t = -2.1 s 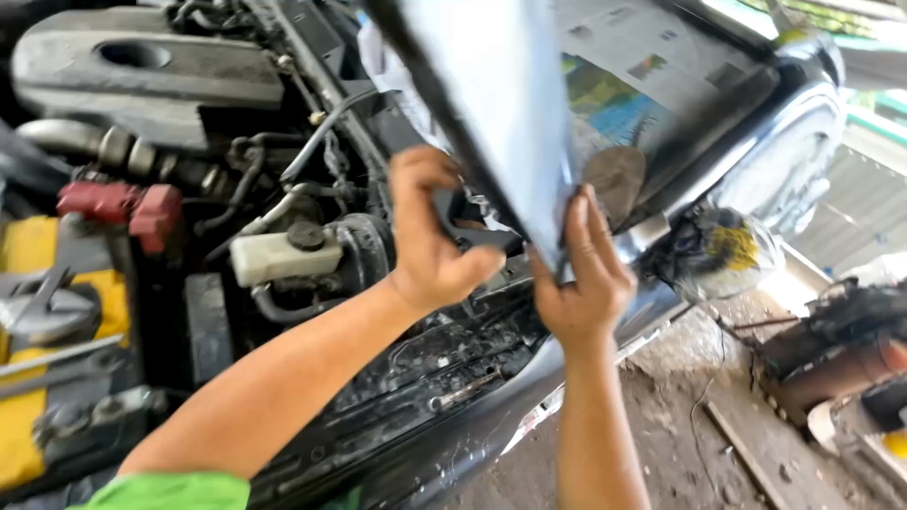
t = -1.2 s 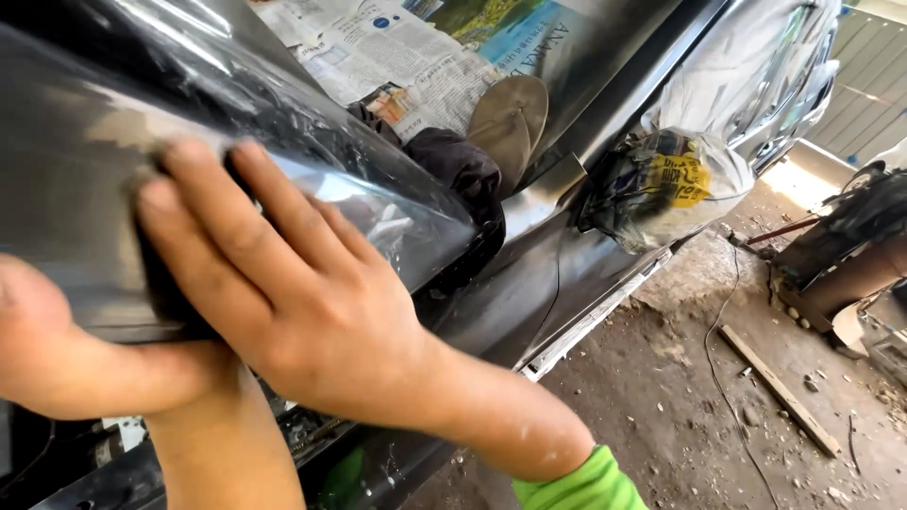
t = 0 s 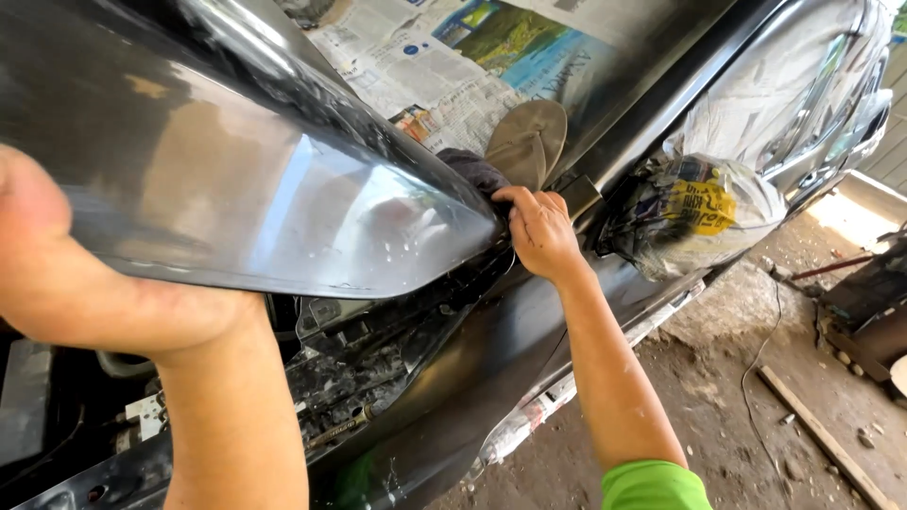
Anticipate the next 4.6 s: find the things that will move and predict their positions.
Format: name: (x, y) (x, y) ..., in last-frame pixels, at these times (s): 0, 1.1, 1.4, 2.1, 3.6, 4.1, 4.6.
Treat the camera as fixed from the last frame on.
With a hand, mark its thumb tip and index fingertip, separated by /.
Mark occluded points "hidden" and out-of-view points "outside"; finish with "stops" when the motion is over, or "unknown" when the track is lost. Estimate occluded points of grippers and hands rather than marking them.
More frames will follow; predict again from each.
dark grey car hood: (198, 156) (155, 187) (156, 185) (209, 171) outside outside outside
dark purple rag: (475, 177) (471, 168) (467, 169) (488, 161) (375, 159) stops
left hand: (84, 328)/(81, 283) (30, 355)/outside (63, 187)/outside (106, 144)/outside (269, 202)/(45, 137) (279, 247)/(145, 152) outside
right hand: (514, 209)/(500, 196) (497, 155)/(503, 116) (500, 149)/(509, 115) (484, 163)/(480, 144) (317, 109)/(312, 112) unknown

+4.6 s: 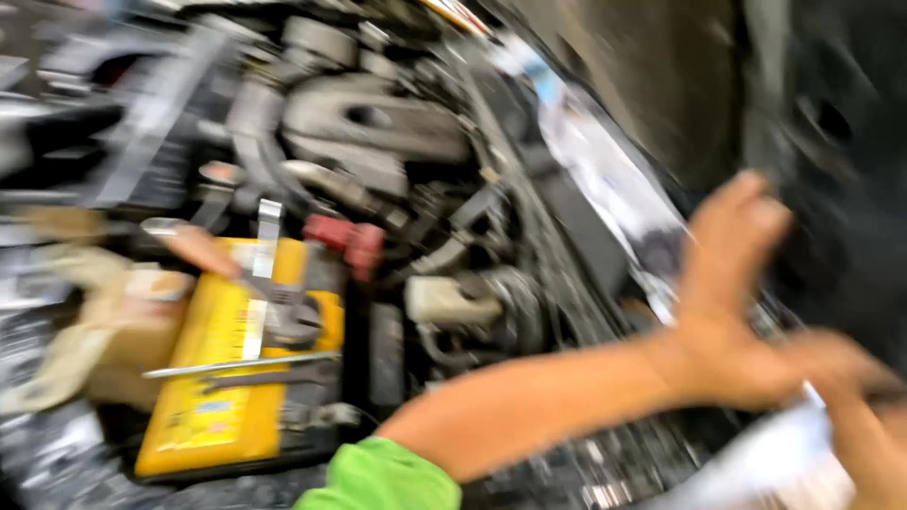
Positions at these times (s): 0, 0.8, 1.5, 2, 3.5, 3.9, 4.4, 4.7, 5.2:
dark grey car hood: (765, 127) outside outside (857, 191) (842, 153) (860, 143) (848, 156) (853, 151) (849, 148)
left hand: (871, 349)/(759, 223) (722, 334)/(707, 301) (736, 291)/(740, 299) (747, 284)/(735, 278) (757, 299)/(741, 269) (776, 302)/(764, 276) (738, 269)/(717, 297) (748, 266)/(713, 292) (757, 327)/(737, 295)
right hand: (836, 349)/(861, 298) (832, 331)/(863, 314) (827, 295)/(870, 288) (823, 297)/(858, 285) (836, 271)/(861, 266) (824, 268)/(847, 244) (805, 272)/(835, 269) (833, 284)/(853, 265) (815, 269)/(839, 258)

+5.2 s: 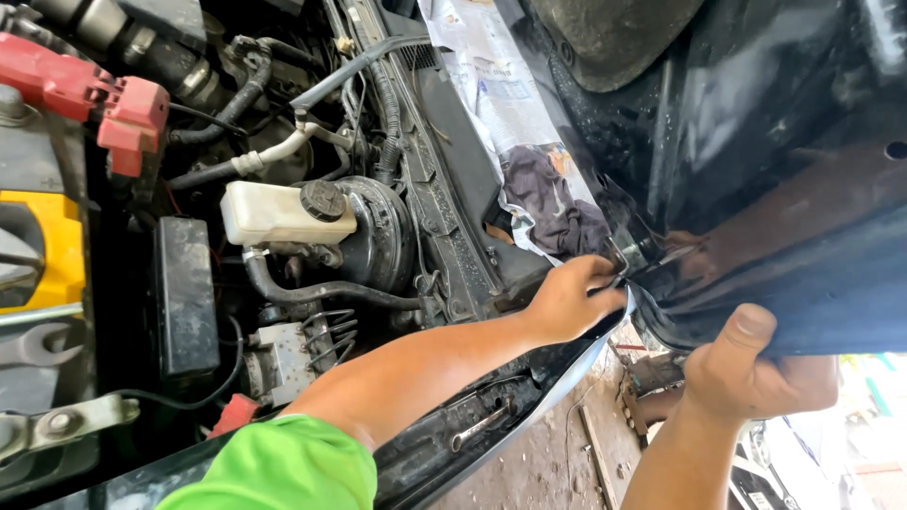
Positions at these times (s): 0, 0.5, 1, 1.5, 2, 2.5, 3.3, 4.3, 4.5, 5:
dark grey car hood: (765, 163) (768, 148) (773, 164) (785, 165) (767, 179) (756, 177) (812, 250) stops
left hand: (625, 305)/(612, 270) (624, 283)/(596, 251) (625, 291)/(597, 246) (644, 278)/(637, 276) (647, 287)/(629, 275) (648, 283)/(615, 256) (661, 288)/(626, 264) (674, 302)/(642, 278) (672, 309)/(641, 284) (657, 288)/(648, 285)
right hand: (763, 305)/(758, 284) (773, 306)/(766, 290) (797, 311)/(792, 286) (793, 302)/(787, 282) (787, 292)/(801, 257) (775, 293)/(812, 263) (506, 276)/(512, 262) (588, 296)/(587, 281) (626, 297)/(622, 273) (672, 345)/(675, 337)

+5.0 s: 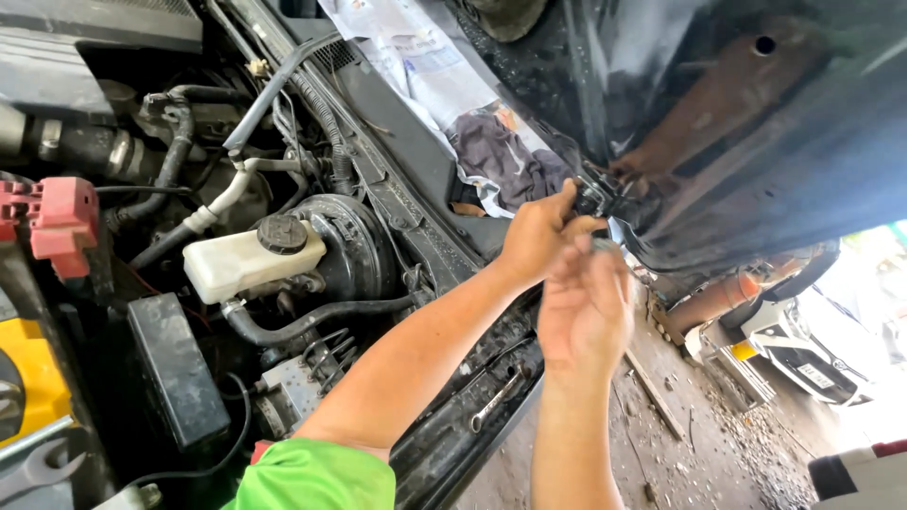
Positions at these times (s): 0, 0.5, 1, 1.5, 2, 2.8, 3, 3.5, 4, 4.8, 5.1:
small metal bolt: hidden (578, 209) (568, 204) (568, 199) (569, 201) (567, 197) stops
left hand: (594, 206)/(590, 206) (550, 206)/(573, 195) (542, 207)/(559, 200) (538, 204)/(553, 195) (539, 203)/(552, 196) (537, 203)/(551, 195) (539, 205)/(553, 196) (529, 205)/(543, 193) (534, 204)/(551, 193) (527, 201)/(539, 190) (516, 189)/(534, 183)
right hand: (618, 260)/(621, 250) (578, 216)/(579, 213) (577, 211)/(577, 208) (579, 212)/(574, 210) (583, 210)/(574, 203) (577, 205)/(574, 202) (574, 209)/(570, 203) (574, 211)/(568, 200) (572, 208)/(568, 201) (576, 201)/(568, 199) (577, 201)/(564, 193)

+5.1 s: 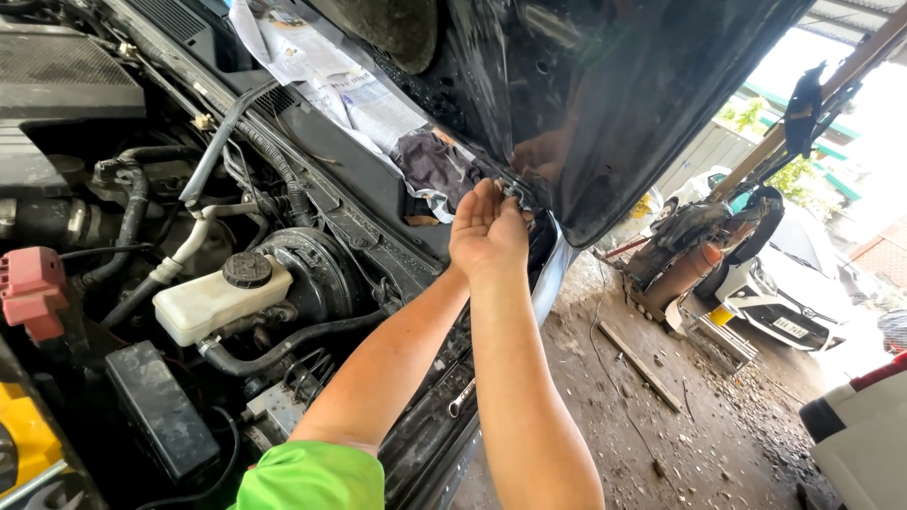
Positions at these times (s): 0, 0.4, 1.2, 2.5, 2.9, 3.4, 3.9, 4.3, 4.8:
dark grey car hood: (595, 92) (595, 92) (595, 92) (571, 75) (574, 77) (583, 88) (575, 88) (576, 91) (557, 89)
dark purple rag: (437, 167) (437, 167) (437, 167) (437, 167) (437, 167) (459, 161) (441, 163) stops
left hand: (464, 196)/(479, 187) (458, 197)/(474, 186) (485, 204)/(494, 185) (505, 180)/(509, 197) (510, 187)/(506, 205) (480, 190)/(469, 199) (515, 187)/(498, 195) (411, 223)/(411, 226) (417, 223)/(422, 218)
right hand: (515, 193)/(501, 189) (516, 193)/(503, 190) (504, 195)/(491, 180) (586, 141)/(607, 124) (589, 144)/(605, 124) (588, 150)/(608, 124) (594, 147)/(615, 122) (596, 146)/(606, 125) (592, 148)/(611, 114)

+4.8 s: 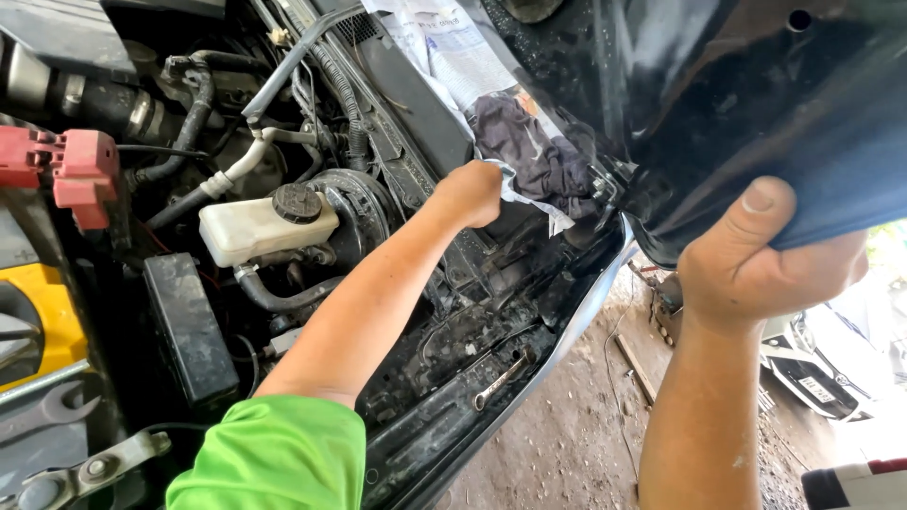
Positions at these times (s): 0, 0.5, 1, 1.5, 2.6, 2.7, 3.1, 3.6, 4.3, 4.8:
dark grey car hood: (737, 99) (738, 108) (735, 107) (740, 108) (744, 101) (739, 100) (697, 102) (479, 26) (428, 101) (491, 140)
left hand: (478, 201)/(484, 197) (583, 198)/(591, 187) (589, 188)/(595, 198) (594, 193)/(593, 197) (592, 188)/(601, 204) (595, 190)/(601, 205) (595, 195)/(598, 212) (585, 235)/(587, 218) (527, 218)/(516, 197) (579, 237)/(582, 205)
right hand: (768, 191)/(797, 150) (779, 194)/(818, 151) (771, 193)/(808, 148) (775, 196)/(805, 158) (782, 194)/(798, 160) (783, 192)/(792, 157) (771, 183)/(818, 146) (640, 320)/(714, 312) (576, 348)/(576, 341) (555, 350)/(552, 346)

